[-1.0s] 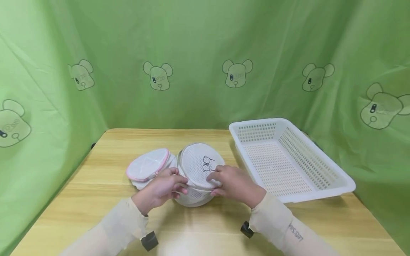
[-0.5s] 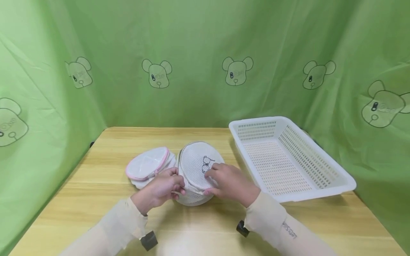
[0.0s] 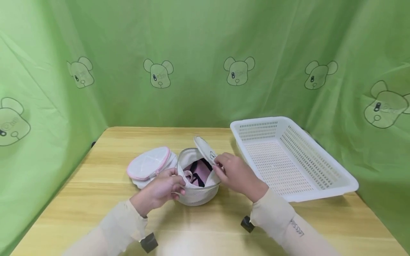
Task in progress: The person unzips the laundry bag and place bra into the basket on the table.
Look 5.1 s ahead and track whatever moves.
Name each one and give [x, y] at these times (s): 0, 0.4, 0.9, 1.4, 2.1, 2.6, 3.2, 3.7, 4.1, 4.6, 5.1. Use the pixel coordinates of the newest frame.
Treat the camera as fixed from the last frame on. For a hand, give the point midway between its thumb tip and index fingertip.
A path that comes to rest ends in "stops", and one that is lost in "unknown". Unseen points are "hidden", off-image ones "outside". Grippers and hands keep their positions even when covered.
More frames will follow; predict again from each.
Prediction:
left hand: [193, 180] [195, 182] [194, 184] [196, 190] [192, 183] [187, 175] [183, 173] [184, 176] [189, 179] stops
right hand: [224, 165] [236, 153] [245, 144] [249, 141] [247, 143] [246, 150] [243, 159] [237, 153] [227, 155] [213, 162] [205, 165]

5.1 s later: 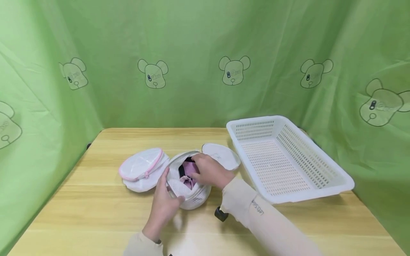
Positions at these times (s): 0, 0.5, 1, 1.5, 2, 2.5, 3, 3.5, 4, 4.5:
pink bra with black straps: [189, 169] [188, 169] [187, 169] [188, 169] [188, 171] [188, 175] [186, 172] [188, 168] [190, 163] [192, 155]
right hand: [200, 165] [198, 167] [202, 172] [199, 173] [199, 174] [198, 177] [198, 171] [203, 164] [208, 153] [210, 142]

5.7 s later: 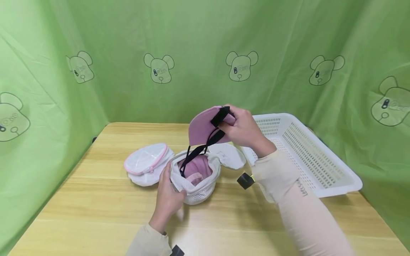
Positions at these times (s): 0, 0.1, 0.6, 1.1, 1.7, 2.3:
pink bra with black straps: [204, 143] [205, 142] [206, 138] [211, 133] [214, 122] [217, 114]
right hand: [228, 122] [230, 120] [234, 107] [239, 100] [241, 86] [245, 73]

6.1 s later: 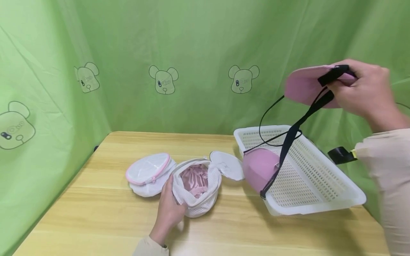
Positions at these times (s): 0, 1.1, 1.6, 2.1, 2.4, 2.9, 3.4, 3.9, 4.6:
pink bra with black straps: [290, 131] [300, 140] [303, 141] [315, 147] [323, 150] [314, 158] [307, 166] [302, 173] [294, 179]
right hand: [334, 80] [362, 98] [369, 99] [369, 104] [358, 113] [347, 128] [332, 143] [320, 151] [308, 150]

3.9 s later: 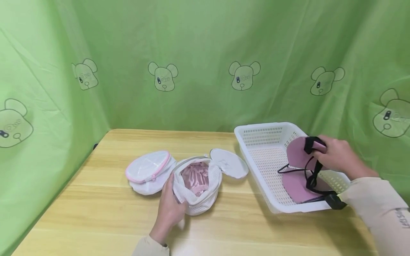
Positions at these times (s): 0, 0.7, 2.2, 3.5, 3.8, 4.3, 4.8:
pink bra with black straps: [305, 171] [297, 178] stops
right hand: [322, 149] [310, 148] [267, 146] [223, 160] [214, 166] [201, 178] [202, 175]

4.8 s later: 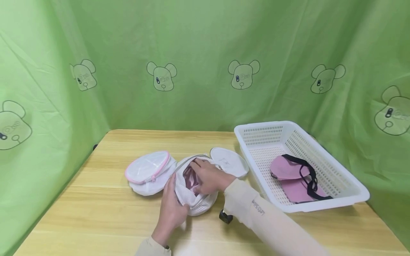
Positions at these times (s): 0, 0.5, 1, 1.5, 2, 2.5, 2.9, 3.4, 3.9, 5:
white mesh laundry bag with gray zipper: [196, 186] [196, 187] [197, 190] [197, 194] stops
dusty pink satin bra: [192, 178] [191, 179] [191, 181] [193, 184] [191, 184] [192, 186] [193, 184] [193, 181] [195, 179] [199, 169]
right hand: [202, 175] [203, 177] [204, 181] [209, 181] [201, 184] [205, 181] [207, 177] [207, 172] [208, 166] [215, 148]

